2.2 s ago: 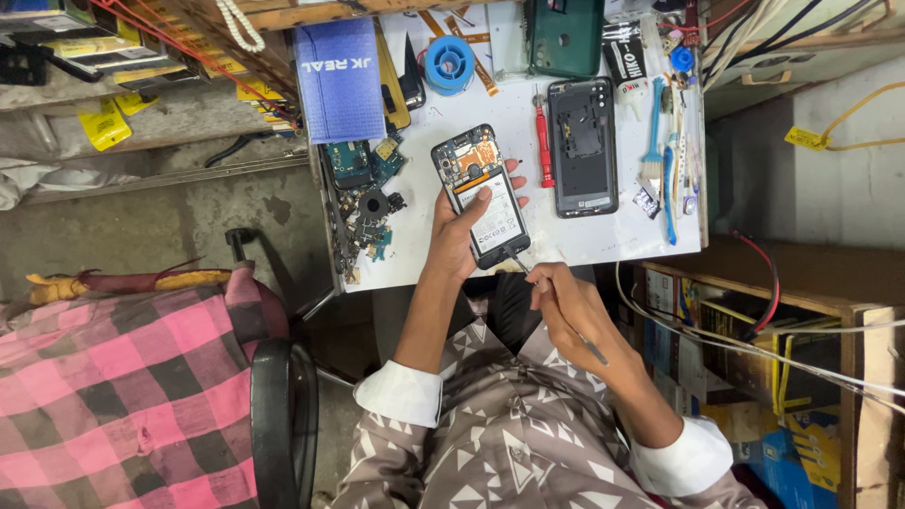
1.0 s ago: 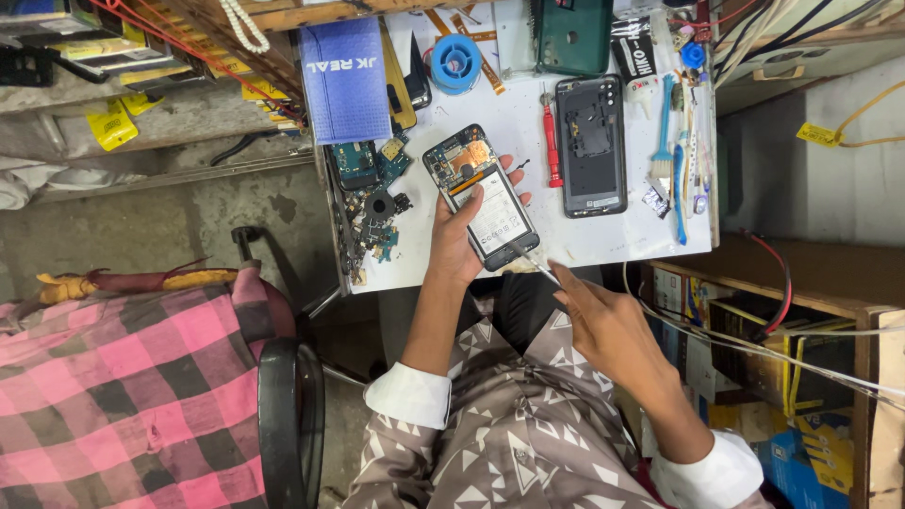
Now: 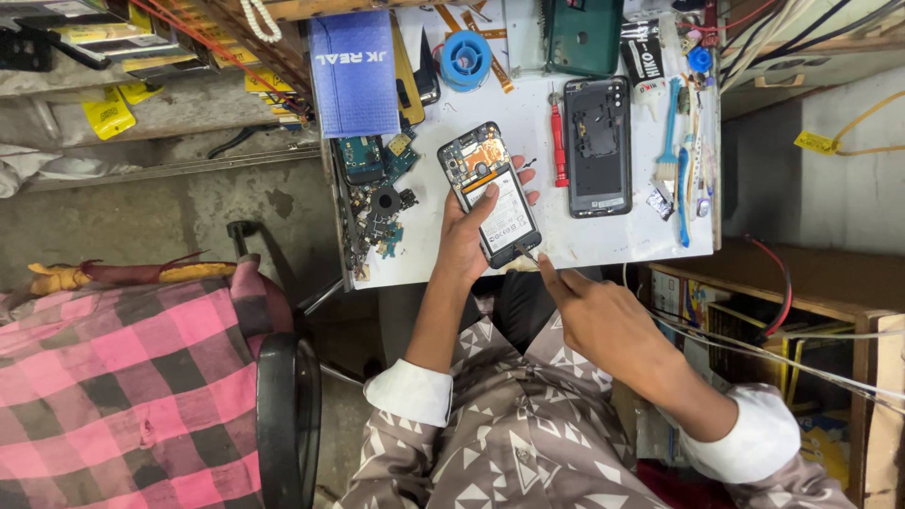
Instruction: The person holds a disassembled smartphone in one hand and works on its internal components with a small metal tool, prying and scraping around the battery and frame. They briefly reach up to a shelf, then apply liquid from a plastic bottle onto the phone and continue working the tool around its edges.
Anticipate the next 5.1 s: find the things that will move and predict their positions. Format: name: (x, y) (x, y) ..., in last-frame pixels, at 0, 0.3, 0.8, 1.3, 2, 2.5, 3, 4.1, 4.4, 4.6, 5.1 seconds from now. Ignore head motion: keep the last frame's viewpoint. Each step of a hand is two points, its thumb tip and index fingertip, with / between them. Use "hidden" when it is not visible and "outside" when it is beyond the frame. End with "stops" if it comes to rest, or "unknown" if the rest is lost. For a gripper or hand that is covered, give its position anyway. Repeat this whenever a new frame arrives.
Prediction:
thin metal pry tool: (533, 259) (527, 258) (548, 278) (566, 301) (515, 260) (521, 259) (515, 254) (528, 259) (532, 263) (584, 299) (594, 292)
left hand: (496, 186)/(502, 154) (496, 184)/(506, 158) (492, 184)/(507, 164) (494, 192)/(505, 168) (471, 183)/(499, 167) (463, 182)/(496, 166) (440, 174)/(504, 171) (511, 205)/(501, 161) (510, 205)/(499, 159) (515, 225)/(489, 153) (519, 217)/(472, 150)
right hand: (577, 317)/(544, 253) (561, 302)/(534, 256) (547, 284)/(526, 263) (539, 278)/(527, 268) (518, 280)/(511, 267) (522, 276)/(512, 269) (520, 272)/(516, 269) (531, 272)/(521, 262) (537, 280)/(526, 257) (559, 279)/(540, 253) (569, 270)/(550, 249)

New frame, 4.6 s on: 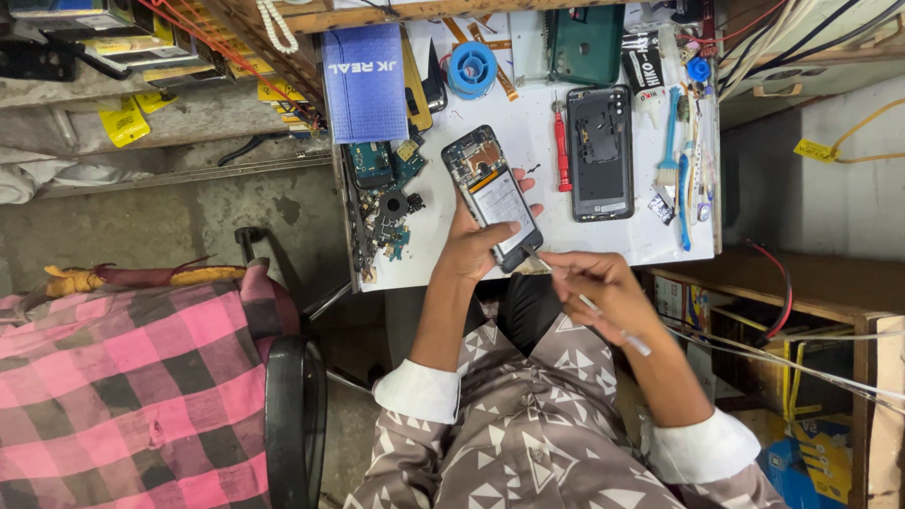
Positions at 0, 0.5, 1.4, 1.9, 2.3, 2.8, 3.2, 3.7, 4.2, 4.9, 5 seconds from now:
opened smartphone with exposed battery: (492, 198) (499, 196) (505, 191) (503, 191) (502, 192) (506, 209) (505, 210) (511, 211) (514, 218) (496, 206) (492, 203)
thin metal pry tool: (587, 303) (597, 296) (541, 270) (547, 270) (549, 278) (547, 272) (507, 292) hidden hidden hidden (567, 265)
left hand: (519, 230)/(493, 160) (522, 222)/(476, 157) (524, 211)/(500, 158) (524, 204)/(503, 155) (520, 209)/(493, 145) (482, 183)/(478, 142) (473, 184)/(488, 144) (489, 179)/(492, 138) (482, 177)/(490, 139) (449, 173)/(474, 136) (441, 175)/(471, 134)
right hand: (562, 283)/(543, 257) (572, 274)/(553, 254) (546, 289)/(537, 263) (548, 289)/(543, 257) (562, 300)/(554, 286) (570, 273)/(546, 225) (531, 299)/(515, 221) (529, 284)/(527, 197) (556, 316)/(535, 232) (574, 282)/(575, 257) (564, 279)/(567, 259)

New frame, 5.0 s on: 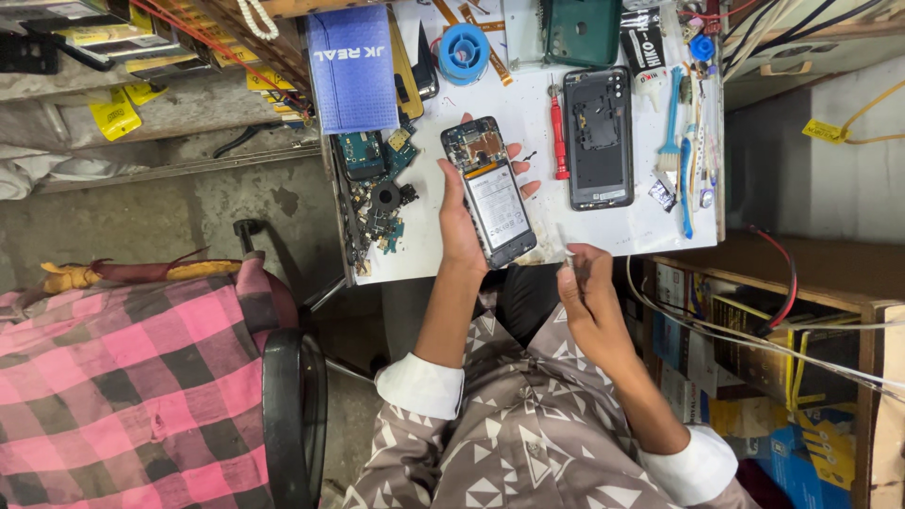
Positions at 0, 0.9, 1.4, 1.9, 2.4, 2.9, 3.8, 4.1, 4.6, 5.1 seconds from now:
thin metal pry tool: (567, 254) (538, 285) (564, 300) (532, 296) (511, 256) (555, 288) (497, 247) (498, 246) (562, 286) (536, 266)
left hand: (436, 163)/(467, 121) (435, 164)/(472, 123) (448, 163)/(482, 126) (441, 159)/(493, 137) (446, 157)/(500, 137) (449, 158)/(497, 135) (427, 150)/(484, 135) (431, 150)/(491, 136) stops
right hand: (563, 268)/(567, 248) (536, 289)/(522, 261) (534, 276)/(520, 263) (506, 269)/(504, 265) (515, 267)/(511, 270) (517, 266)/(512, 266) (503, 263)/(499, 257) (506, 262)/(503, 259) (505, 251)/(500, 250) (514, 253)/(507, 252)

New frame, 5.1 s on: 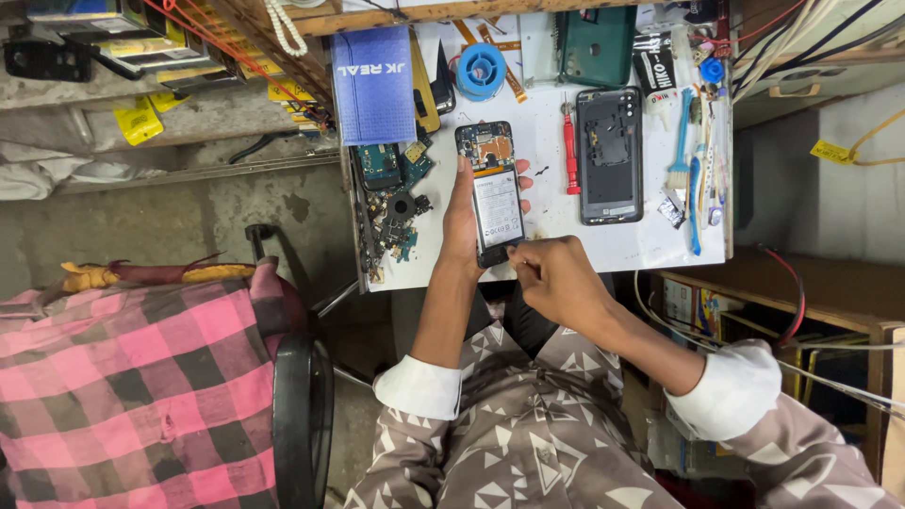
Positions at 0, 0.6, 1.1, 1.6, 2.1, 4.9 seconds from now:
opened smartphone with exposed battery: (492, 194) (493, 194) (495, 194) (488, 198) (484, 197) (477, 207)
thin metal pry tool: (545, 278) (515, 252) (541, 270) (562, 297) (545, 304) (540, 199)
left hand: (458, 160)/(507, 151) (453, 161)/(504, 153) (454, 159)/(511, 149) (448, 166)/(501, 148) (444, 167)/(501, 157) (427, 176)/(467, 142)
right hand: (523, 265)/(516, 264) (522, 269)/(516, 262) (533, 278)/(532, 274) (519, 276)/(523, 285) (511, 268)/(520, 280) outside

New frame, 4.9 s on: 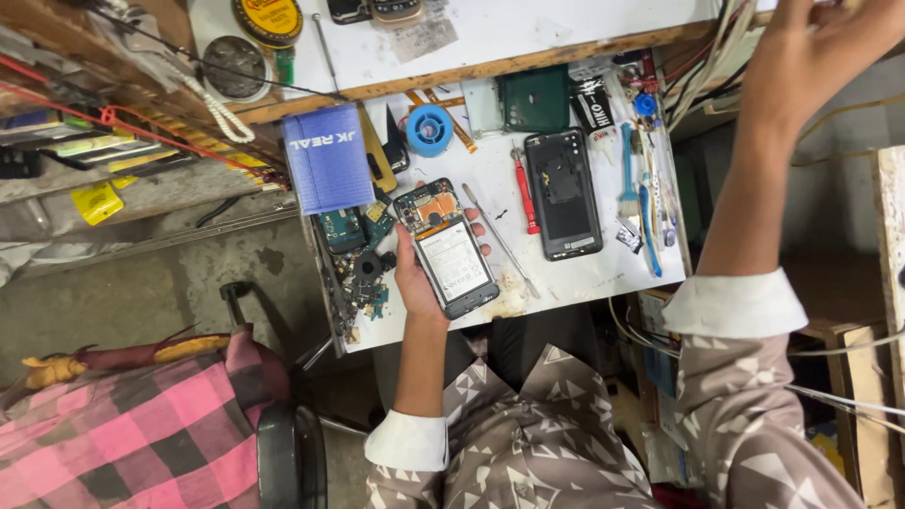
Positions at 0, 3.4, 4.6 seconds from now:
opened smartphone with exposed battery: (447, 249) (464, 233) (441, 236)
left hand: (394, 225)/(429, 188) (415, 198)/(471, 175) (393, 210)/(443, 184)

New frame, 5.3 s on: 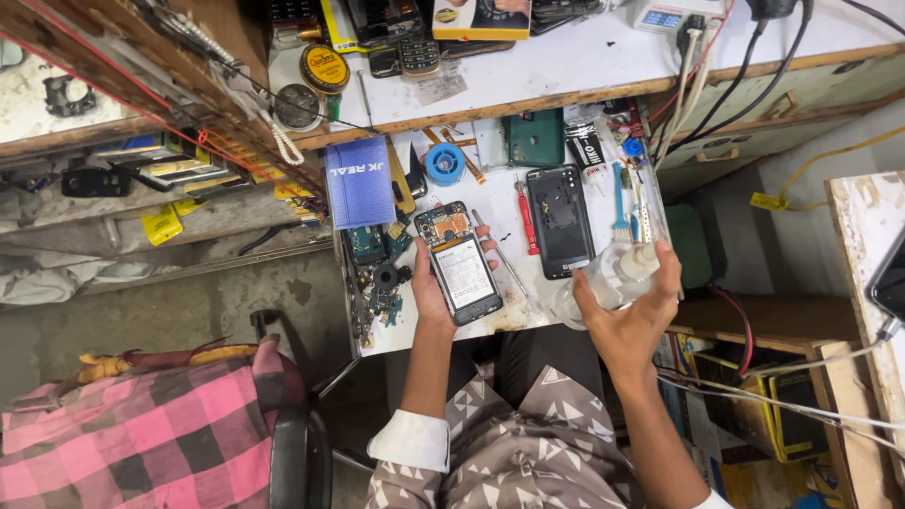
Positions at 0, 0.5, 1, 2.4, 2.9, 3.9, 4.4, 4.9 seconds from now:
opened smartphone with exposed battery: (458, 263) (473, 251) (493, 250) (490, 254) (493, 255) (474, 257) (464, 262) (463, 262)
clear plastic spray bottle: (608, 280) (588, 326) (541, 343) (536, 350) (532, 350) (569, 333) (584, 190) (598, 53)
left hand: (414, 238)/(461, 216) (425, 225)/(478, 202) (443, 222)/(506, 198) (441, 228)/(499, 202) (447, 231)/(498, 205) (427, 235)/(477, 210) (420, 239)/(467, 214) (418, 239)/(465, 213)
right hand: (577, 273)/(662, 241) (572, 327)/(602, 267) (529, 359)/(537, 296) (524, 358)/(531, 293) (523, 362)/(521, 298) (553, 331)/(586, 271) unknown

